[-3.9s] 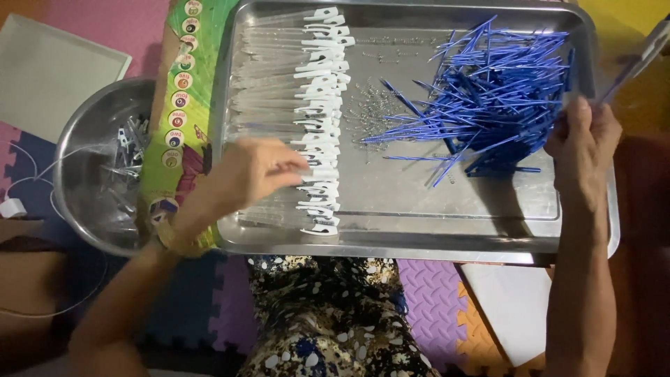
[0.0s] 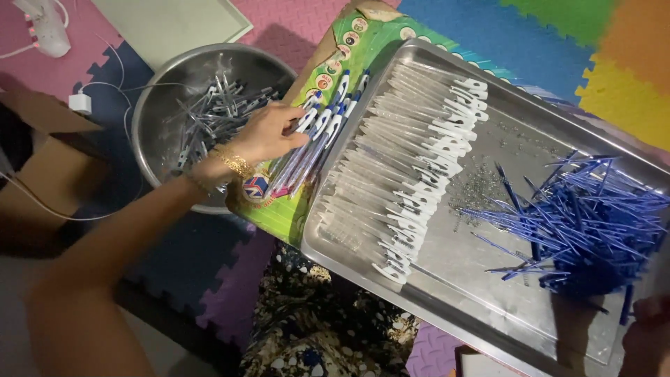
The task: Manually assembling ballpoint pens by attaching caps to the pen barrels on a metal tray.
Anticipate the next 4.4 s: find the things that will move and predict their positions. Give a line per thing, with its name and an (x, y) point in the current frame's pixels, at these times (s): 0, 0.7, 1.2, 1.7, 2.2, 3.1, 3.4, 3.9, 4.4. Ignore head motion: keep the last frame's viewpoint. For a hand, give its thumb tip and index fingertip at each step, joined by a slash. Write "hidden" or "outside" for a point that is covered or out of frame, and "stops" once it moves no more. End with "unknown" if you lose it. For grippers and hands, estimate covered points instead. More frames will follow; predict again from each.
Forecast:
clear pen with white clip and blue button: hidden hidden outside (544, 217) (590, 272) (521, 327) (638, 231) outside (621, 229)
clear pen with white clip: (292, 145) (286, 140) (409, 198) (468, 238) (469, 236) (465, 238) (469, 253) (445, 275) (472, 179)
left hand: (305, 136)/(307, 112) (292, 137)/(293, 129) (413, 188)/(436, 180) (470, 250)/(486, 238) (473, 243)/(487, 233) (477, 249)/(486, 230) (474, 263)/(494, 246) (455, 285)/(502, 246) (487, 170)/(477, 185)
right hand: (661, 294)/(654, 316) outside/(668, 291) (618, 240)/(582, 245) (509, 213)/(490, 233) (508, 240)/(528, 242) (519, 249)/(520, 255) (562, 233)/(539, 223) (661, 242)/(648, 267) (571, 222)/(552, 208)

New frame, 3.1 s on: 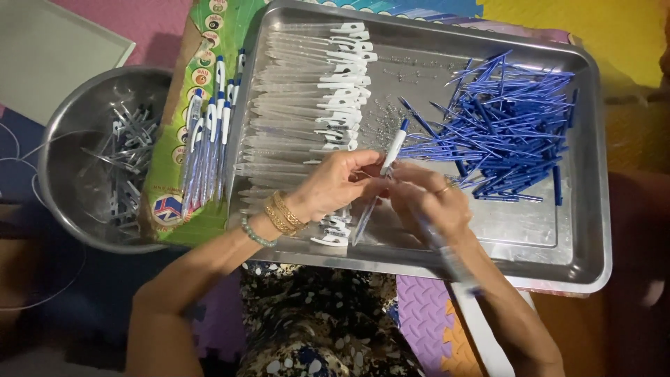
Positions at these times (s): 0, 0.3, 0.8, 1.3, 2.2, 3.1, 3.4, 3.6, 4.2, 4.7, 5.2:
clear pen with white clip and blue button: (440, 246) (513, 117) (602, 106) (513, 120) (452, 143) (552, 135) (552, 145) (575, 144) (566, 149) (577, 179) (468, 191)
clear pen with white clip: (379, 182) (384, 195) (372, 224) (370, 122) (324, 99) hidden hidden hidden hidden hidden hidden
clear pen with white clip: (191, 142) (191, 142) (191, 142) (191, 142) (191, 142) (191, 142) (191, 142) (191, 142) (188, 148) (178, 167) (362, 183)
left hand: (391, 188)/(397, 167) (391, 202)/(408, 179) (382, 230)/(416, 176) (382, 109)/(377, 127) (326, 72)/(329, 92) (391, 128)/(394, 124) (274, 74)/(278, 53) (203, 106)/(190, 93) (194, 151)/(181, 150) (225, 145)/(225, 148) (367, 191)/(377, 170)
right hand: (416, 175)/(423, 180) (453, 144)/(435, 142) (548, 118)/(544, 146) (470, 129)/(453, 122) (476, 123)/(459, 110) (522, 129)/(522, 134) (569, 161)/(556, 129) (562, 131)/(566, 141) (530, 137)/(518, 144) (571, 168)/(519, 167) (388, 173)/(403, 171)

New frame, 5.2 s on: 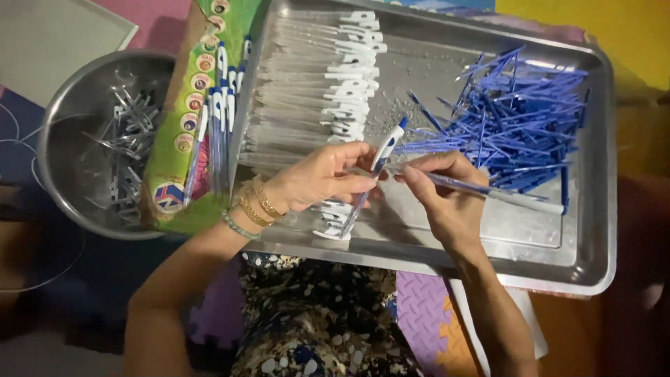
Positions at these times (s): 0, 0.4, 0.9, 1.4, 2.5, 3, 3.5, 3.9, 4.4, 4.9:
clear pen with white clip and blue button: (482, 190) (475, 191) (435, 255) (490, 143) (508, 98) (545, 101) (544, 100) (547, 99) (615, 99) hidden
clear pen with white clip: (373, 178) (376, 180) (380, 181) (382, 205) (362, 201) (352, 131) (330, 34) hidden hidden hidden
left hand: (377, 187)/(387, 164) (384, 193)/(390, 165) (388, 195)/(391, 170) (392, 218)/(406, 198) (378, 203)/(407, 171) (386, 139)/(375, 140) (327, 54)/(335, 44) (393, 84)/(392, 60) (402, 112)/(395, 127) (207, 114)/(186, 126)
right hand: (400, 168)/(415, 167) (397, 172)/(410, 176) (396, 181)/(407, 184) (427, 166)/(419, 165) (466, 122)/(461, 134) (503, 117)/(489, 125) (498, 119)/(484, 127) (494, 116)/(479, 124) (570, 119)/(551, 119) (606, 141)/(567, 146)

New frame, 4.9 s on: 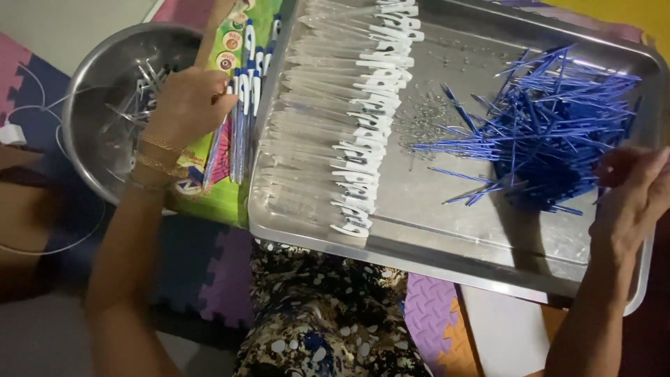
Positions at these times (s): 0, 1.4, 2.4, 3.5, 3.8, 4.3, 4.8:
clear pen with white clip and blue button: hidden (532, 185) (612, 172) (535, 136) (512, 130) (547, 143) (563, 149)
clear pen with white clip: (219, 136) (413, 170) (414, 177) (409, 153) (414, 110) (401, 104) (415, 130)
left hand: (230, 94)/(209, 105) (422, 186)/(432, 157) (420, 188)/(436, 168) (443, 149)/(424, 154) (446, 151)/(425, 147) (402, 87)/(407, 101) (427, 143)/(428, 135)
right hand: (662, 154)/(613, 156) (445, 164)/(459, 163) (527, 136)/(495, 140) (480, 144)/(457, 144) (468, 146)/(448, 155) (493, 156)/(484, 165) (517, 162)/(510, 164)

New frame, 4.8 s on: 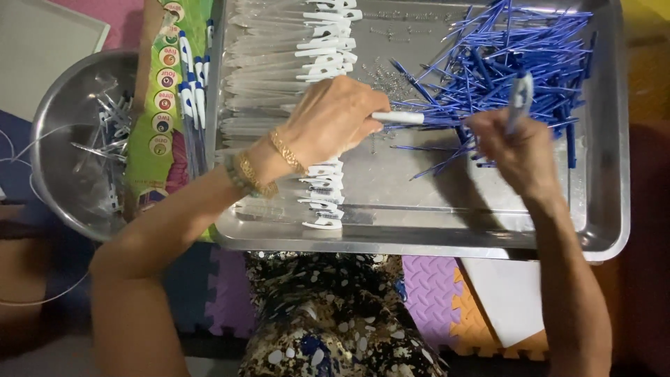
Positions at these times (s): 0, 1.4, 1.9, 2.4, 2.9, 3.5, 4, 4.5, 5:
clear pen with white clip and blue button: (517, 105) (564, 104) (565, 114) (582, 148) (468, 168) (460, 168) (499, 183) (508, 72) (576, 99)
clear pen with white clip: hidden (190, 143) (187, 146) (174, 134) (350, 167) (358, 167) (365, 172) (370, 213) (358, 205)
blue pen plunger: hidden hidden hidden hidden (370, 110) (377, 112) (397, 118) (433, 141) hidden
left hand: (380, 125)/(380, 117) (182, 116)/(165, 127) (188, 145)/(179, 129) (180, 132)/(181, 130) (354, 177)/(368, 156) (363, 176)/(369, 144) (374, 183)/(384, 158) (381, 216)/(409, 157) (371, 203)/(398, 148)
right hand: (475, 127)/(469, 129) (541, 111)/(530, 97) (534, 105)/(522, 104) (583, 146)/(540, 122) (384, 156)/(399, 153) (374, 156)/(389, 158) (432, 144)/(413, 147) (465, 98)/(449, 124) (534, 123)/(522, 114)

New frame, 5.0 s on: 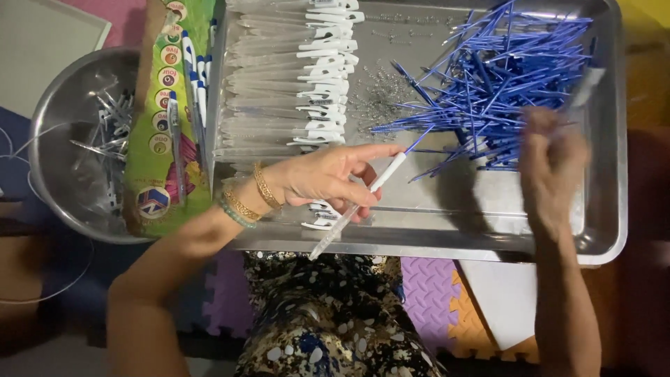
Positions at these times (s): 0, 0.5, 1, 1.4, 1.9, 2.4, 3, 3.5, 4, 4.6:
clear pen with white clip and blue button: (576, 103) (571, 75) (536, 129) (580, 107) (619, 80) (602, 92) (556, 103) (497, 142) (467, 148) (460, 180)
clear pen with white clip: (359, 205) (341, 180) (338, 105) (294, 1) hidden hidden hidden hidden hidden hidden
clear pen with white clip: (177, 146) (177, 146) (177, 146) (177, 146) (177, 146) (177, 146) (177, 147) (343, 165) (362, 172) (363, 168)
blue ink refill: (410, 149) (485, 112) hidden hidden hidden hidden hidden hidden hidden hidden
left hand: (371, 203)/(399, 149) (366, 176)/(375, 164) (358, 106)/(361, 110) (282, 20)/(284, 3) (306, 16)/outside (168, 92)/(165, 104) (184, 120)/(164, 139) (345, 146)/(359, 105) (378, 181)/(385, 143) (378, 174)/(380, 144)
right hand: (535, 126)/(523, 117) (517, 88)/(500, 105) (501, 116)/(487, 123) (523, 101)/(505, 114) (561, 87)/(543, 108) (580, 104)/(580, 92) (515, 111)/(493, 141) (416, 138)/(422, 135) (390, 153)/(408, 151) (385, 161)/(395, 160)

